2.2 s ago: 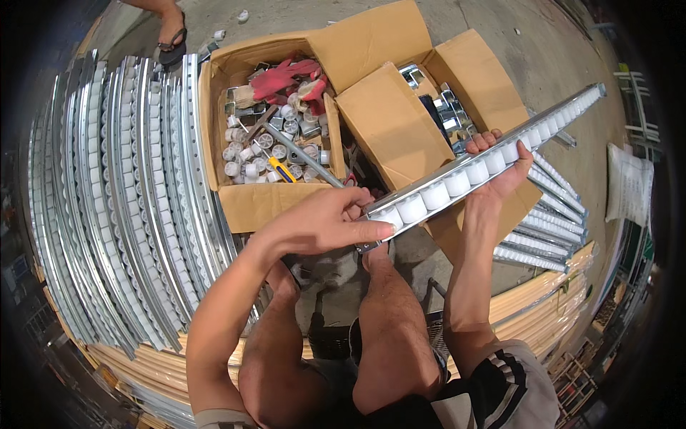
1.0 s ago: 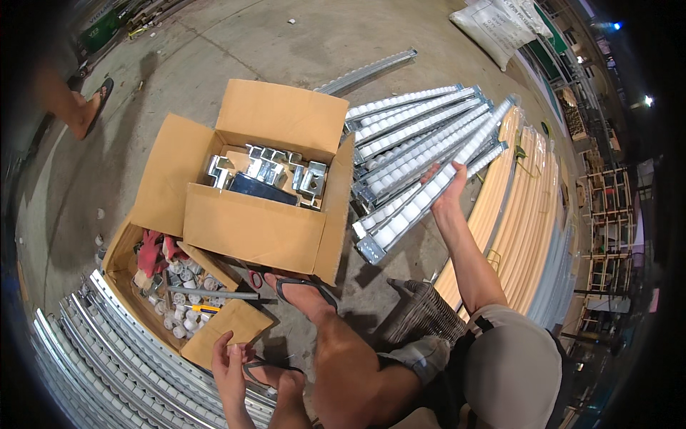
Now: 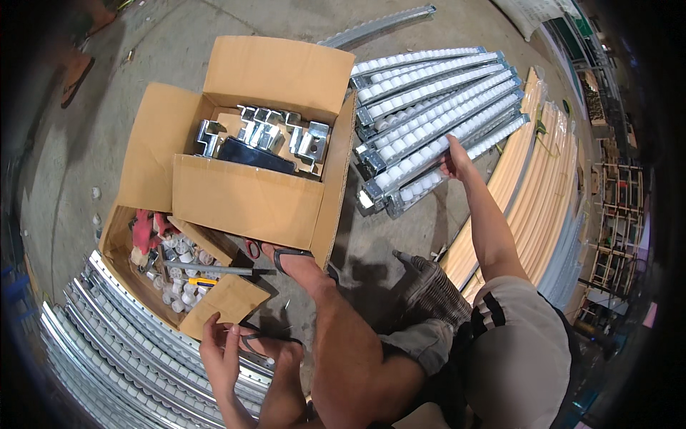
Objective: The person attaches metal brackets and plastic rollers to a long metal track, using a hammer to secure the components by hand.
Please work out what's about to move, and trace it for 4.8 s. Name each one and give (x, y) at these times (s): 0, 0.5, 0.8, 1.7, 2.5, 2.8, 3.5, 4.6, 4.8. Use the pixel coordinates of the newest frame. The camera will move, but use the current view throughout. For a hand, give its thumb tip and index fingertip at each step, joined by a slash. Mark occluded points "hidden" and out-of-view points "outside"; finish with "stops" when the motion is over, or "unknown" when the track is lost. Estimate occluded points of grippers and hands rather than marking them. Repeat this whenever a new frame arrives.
metal roller track with end brackets: (442, 146) (425, 152) (425, 152) (425, 152) (425, 152) (425, 152) (425, 152) hidden hidden
metal track with white rollers: (161, 332) (161, 332) (161, 332) (161, 332) (161, 332) (161, 332) (161, 332) (184, 326) (183, 325)
left hand: (234, 328)/(220, 314) outside/(162, 421) outside/(148, 421) (153, 392)/(150, 360) (153, 385)/(150, 356) (151, 377)/(151, 351) (155, 367)/(158, 348) (216, 341)/(200, 348) (218, 340)/(203, 347)
right hand: (447, 133)/(443, 159) (412, 193)/(422, 207) (295, 308)/(298, 303) outside (173, 427)/(157, 420) (169, 423)/(153, 415) (171, 419)/(156, 412) (225, 271)/(214, 257) (223, 271)/(213, 257)

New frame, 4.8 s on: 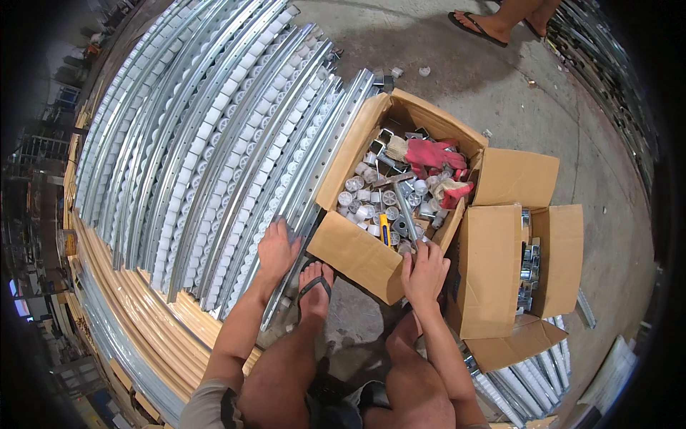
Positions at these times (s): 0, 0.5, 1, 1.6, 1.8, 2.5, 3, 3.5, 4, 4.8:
metal track with white rollers: (301, 191) (291, 202) (293, 203) (334, 229) (327, 228) (233, 246) (228, 254) (213, 291) (232, 280) (277, 271)
left hand: (298, 239)/(283, 221) (266, 240)/(269, 239) (264, 288)/(269, 271) (271, 313)/(273, 292) (271, 309)/(272, 290) (152, 213)/(158, 193) (151, 219)/(164, 215) (158, 262)/(170, 267) (191, 277)/(205, 272) (247, 272)/(269, 270)
right hand: (407, 255)/(420, 242) (408, 255)/(419, 243) (405, 255)/(417, 241) (438, 187)/(461, 170) (441, 190)/(461, 173) (431, 215)/(428, 211) (420, 215)/(418, 213) (432, 239)/(431, 239) (398, 235)/(410, 226) (404, 180)/(403, 173)

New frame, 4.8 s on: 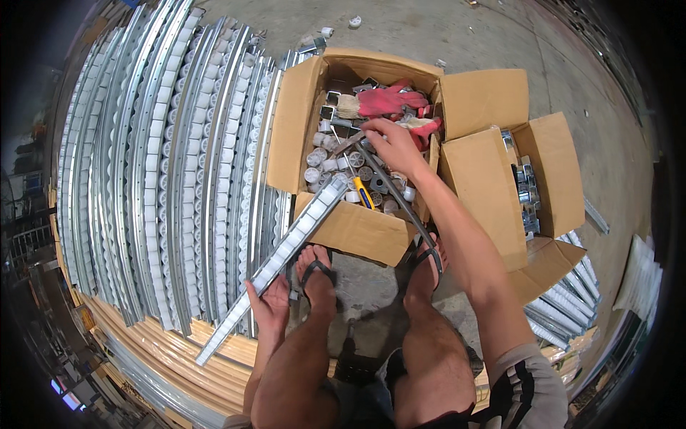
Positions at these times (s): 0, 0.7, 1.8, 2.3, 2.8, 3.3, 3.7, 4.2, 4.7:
metal track with white rollers: (270, 270) (268, 269) (275, 264) (277, 260) (278, 262) (274, 256) (277, 256) stops
steel end bracket: hidden (342, 125) (390, 182) (397, 188) (389, 177) (360, 184) (350, 186) (348, 187) (351, 193)
left hand: (244, 281)/(265, 271) (306, 254)/(281, 230) (319, 230)/(302, 219) (318, 233)/(300, 221) (342, 215)/(315, 196) (326, 223)/(303, 214) (329, 231)/(306, 222) (345, 227)/(306, 216) (348, 224)/(312, 222)
right hand: (367, 136)/(364, 130) (351, 115)/(349, 106) (410, 177)/(382, 162) (384, 205)/(382, 176) (382, 188)/(381, 168) (361, 192)/(355, 170) (351, 199)/(342, 171) (348, 200)/(338, 171) (354, 206)/(341, 179)

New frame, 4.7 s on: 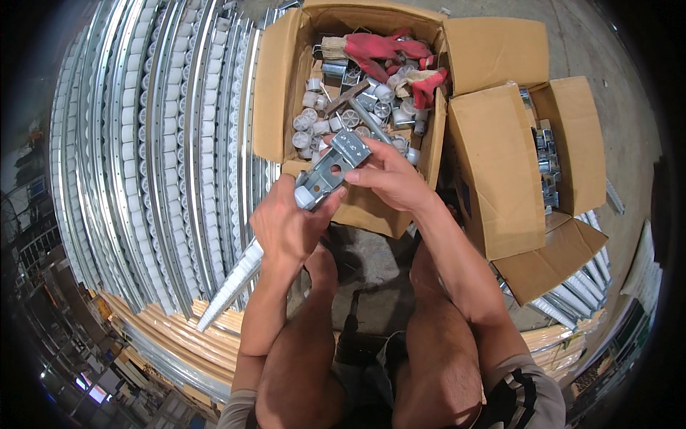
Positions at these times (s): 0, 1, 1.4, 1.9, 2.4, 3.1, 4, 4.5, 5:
metal track with white rollers: (266, 238) (274, 264) (273, 263) (274, 265) (279, 259) (273, 259) stops
steel end bracket: (340, 161) (379, 170) (367, 176) (356, 180) (357, 186) (357, 187) (351, 191) stops
left hand: (339, 195)/(298, 196) (333, 234)/(319, 199) (333, 238)/(321, 199) (337, 241)/(323, 200) (337, 233)/(320, 203) (333, 230)/(311, 205) (355, 216)/(319, 176) (352, 216)/(324, 186) (353, 213)/(322, 184)
right hand: (343, 176)/(329, 144) (377, 173)/(365, 153) (370, 181)/(354, 160) (355, 187)/(340, 165) (351, 192)/(343, 170) (349, 189)/(346, 168) (346, 191)/(344, 169) (348, 184)/(340, 166) (388, 155)/(394, 149)

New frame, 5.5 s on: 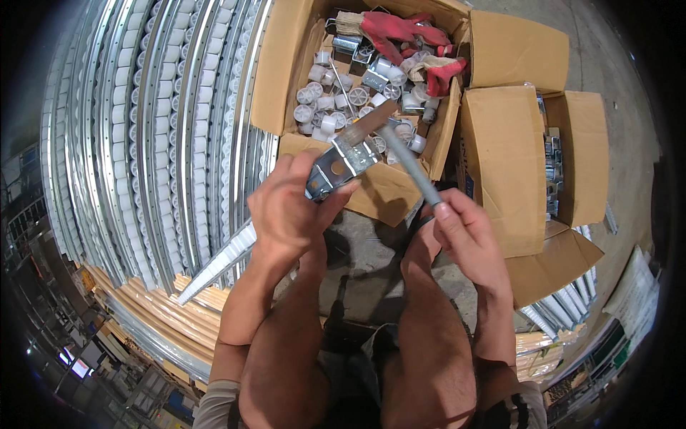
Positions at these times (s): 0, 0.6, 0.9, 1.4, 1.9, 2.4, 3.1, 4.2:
metal track with white rollers: (255, 231) (257, 232) (255, 227) (257, 216) (260, 218) (252, 228) (250, 233) (254, 229)
steel end bracket: (342, 164) (335, 166) (334, 162) (330, 142) (333, 146) (329, 156) (321, 160) (331, 152)
hammer with gray metal handle: (414, 169) (426, 183) (451, 171) (430, 176) (462, 148) (443, 153) (417, 183) (419, 167)
left hand: (353, 187)/(323, 158) (340, 189)/(313, 163) (338, 187)/(311, 157) (323, 181)/(285, 145) (275, 224)/(255, 209) (267, 233)/(247, 218) (270, 230)/(251, 216) (277, 223)/(259, 211)
right hand: (447, 199)/(430, 214) (443, 204)/(429, 219) (442, 201)/(430, 218) (437, 184)/(426, 203) (453, 161)/(439, 176) (439, 171)/(431, 195) (418, 181)/(416, 199) (415, 173)/(416, 199)

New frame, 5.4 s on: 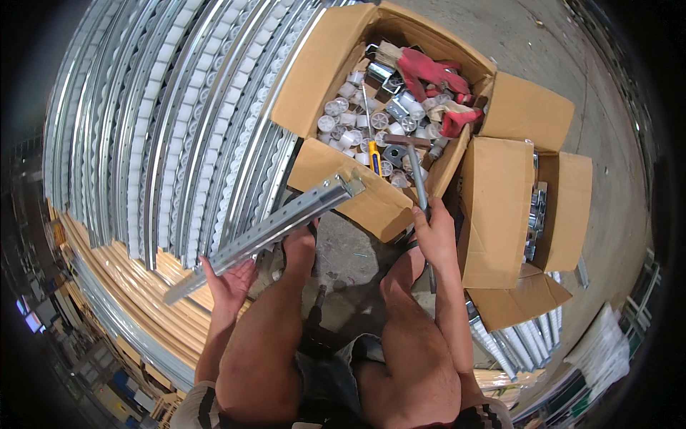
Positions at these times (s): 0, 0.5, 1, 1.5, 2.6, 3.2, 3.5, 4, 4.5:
metal track with white rollers: (255, 239) (248, 251) (210, 220) (215, 192) (216, 186) (255, 226) (260, 226) (277, 225) (279, 214)
steel end bracket: (345, 187) (310, 202) (271, 151) (314, 129) (123, 340) (181, 303) (184, 302) (196, 300) hidden
steel end bracket: hidden (531, 157) (531, 157) (523, 157) (526, 152) (439, 105) (417, 112) (404, 134) (403, 134)
left hand: (208, 256)/(239, 255) (202, 259)/(217, 250) (170, 248)/(182, 232) (140, 255)/(139, 218) (178, 250)/(158, 223) (227, 267)/(208, 255) (232, 266)/(214, 250) (277, 251)/(258, 212) (289, 223)/(280, 186)
right hand: (413, 208)/(421, 206) (450, 256)/(452, 237) (547, 193)/(548, 189) (525, 163)/(524, 159) (537, 135)/(514, 131) (460, 89)/(440, 86) (436, 99)/(416, 96) (420, 118)/(410, 112) (415, 122)/(410, 111)

